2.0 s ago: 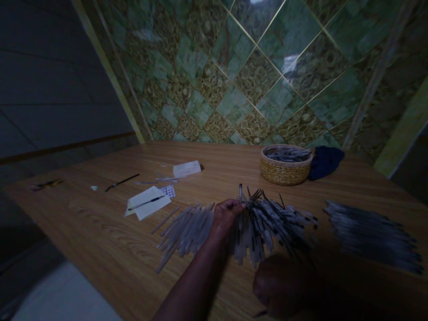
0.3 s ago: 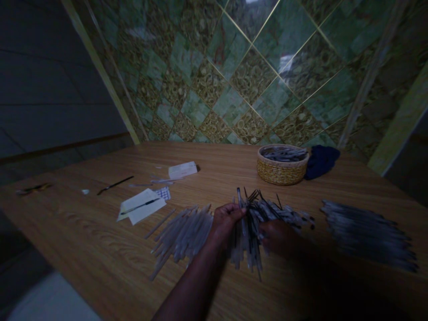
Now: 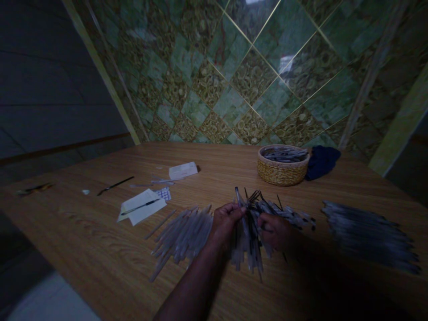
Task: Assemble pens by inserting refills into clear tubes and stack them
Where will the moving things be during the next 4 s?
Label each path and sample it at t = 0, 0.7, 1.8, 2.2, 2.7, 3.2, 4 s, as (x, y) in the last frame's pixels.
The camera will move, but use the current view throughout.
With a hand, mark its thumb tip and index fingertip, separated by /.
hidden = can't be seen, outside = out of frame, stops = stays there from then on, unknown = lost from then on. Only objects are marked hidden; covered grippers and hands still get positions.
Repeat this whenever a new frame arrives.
clear pen barrel: (239, 202) (235, 204) (240, 205) (248, 210) (262, 228) (274, 238) hidden
left hand: (247, 209)/(244, 212) (240, 202)/(239, 205) (246, 207)/(243, 209) (257, 218)/(250, 221) (272, 236)/(258, 237) (276, 255)/(267, 252) (280, 257)/(281, 258)
right hand: (263, 234)/(260, 232) (258, 228)/(260, 224) (251, 231)/(251, 233) (252, 237)/(256, 242) (261, 247)/(267, 250) (279, 255)/(275, 251) (272, 240)/(274, 246)

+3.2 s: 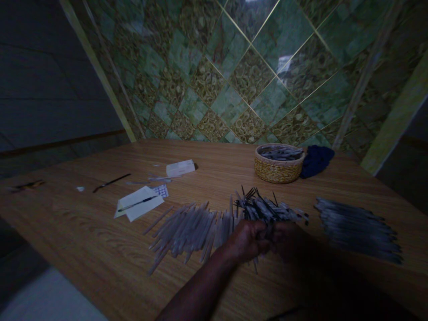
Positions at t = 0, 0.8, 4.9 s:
left hand: (270, 248)/(262, 245) (273, 249)/(274, 250) (257, 228)/(257, 234)
right hand: (273, 247)/(270, 245) (266, 233)/(268, 240) (285, 284)/(285, 290)

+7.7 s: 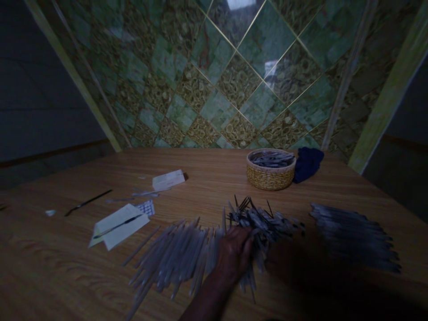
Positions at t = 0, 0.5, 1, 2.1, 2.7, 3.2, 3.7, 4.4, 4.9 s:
clear pen barrel: hidden (273, 221) (269, 226) (246, 231) (245, 232) (238, 221) (239, 229) (245, 236) (245, 234)
left hand: (252, 239)/(256, 232) (251, 238)/(256, 233) (255, 242)/(259, 241) (251, 232)/(252, 229) (251, 232)/(250, 228) (246, 226)/(243, 218) (238, 221)/(238, 218) (238, 222)/(238, 219) (242, 225)/(243, 222)
right hand: (270, 266)/(270, 265) (287, 213)/(290, 214) (282, 219)/(285, 220) (278, 246)/(274, 252) (268, 240)/(267, 234) (270, 242)/(270, 237) (268, 264)/(263, 262) (265, 263)/(263, 263) (262, 262)/(261, 261)

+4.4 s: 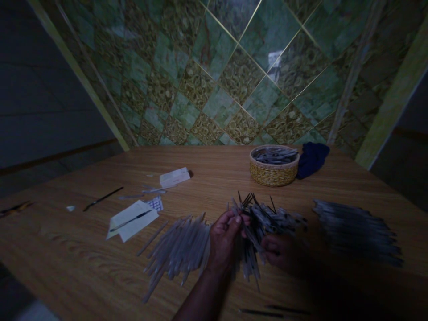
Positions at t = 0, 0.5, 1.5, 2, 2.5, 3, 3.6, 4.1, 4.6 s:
clear pen barrel: (247, 230) (248, 228) (259, 239) hidden hidden hidden hidden hidden hidden
left hand: (241, 218)/(241, 214) (245, 220)/(246, 217) (260, 235)/(262, 238) (261, 239)/(264, 238) (260, 241)/(258, 244) (261, 242)/(259, 244) (262, 251)/(263, 251) (261, 250)/(265, 251) (261, 246)/(263, 243)

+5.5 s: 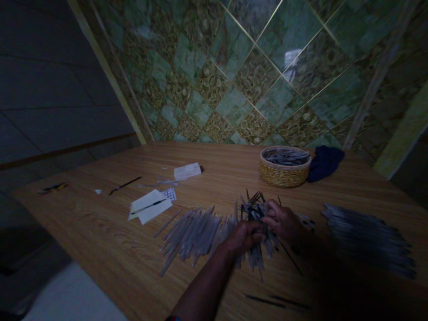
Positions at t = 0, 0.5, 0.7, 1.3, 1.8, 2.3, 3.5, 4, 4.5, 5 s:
left hand: (264, 240)/(265, 240) (260, 244)/(263, 241) (261, 244)/(263, 243) (261, 244)/(265, 242) (259, 246)/(266, 242) (266, 239)/(269, 240) (258, 225)/(256, 233) (259, 227)/(254, 235) (260, 229)/(255, 238) (262, 233)/(260, 238)
right hand: (265, 219)/(264, 214) (266, 218)/(266, 212) (267, 219)/(266, 212) (267, 220)/(267, 219) (265, 224)/(264, 223) (264, 224)/(262, 224) unknown

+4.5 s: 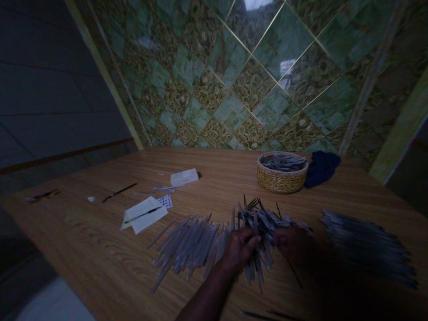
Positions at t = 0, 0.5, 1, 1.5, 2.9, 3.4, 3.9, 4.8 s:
clear pen with dark tip: (269, 239) (267, 230) (267, 231) (267, 232) (260, 223) stops
left hand: (259, 238)/(254, 248) (261, 242)/(259, 248) (260, 242)/(257, 247) (257, 241)/(255, 246) (250, 230)/(249, 238) (249, 231)/(246, 238) (249, 231)/(247, 237) (249, 232)/(248, 235)
right hand: (271, 233)/(270, 236) (277, 222)/(278, 221) (278, 224)/(277, 223) (279, 226)/(277, 227) (269, 216)/(273, 222) (270, 215)/(272, 222) (270, 214)/(273, 226) (268, 216)/(272, 228)

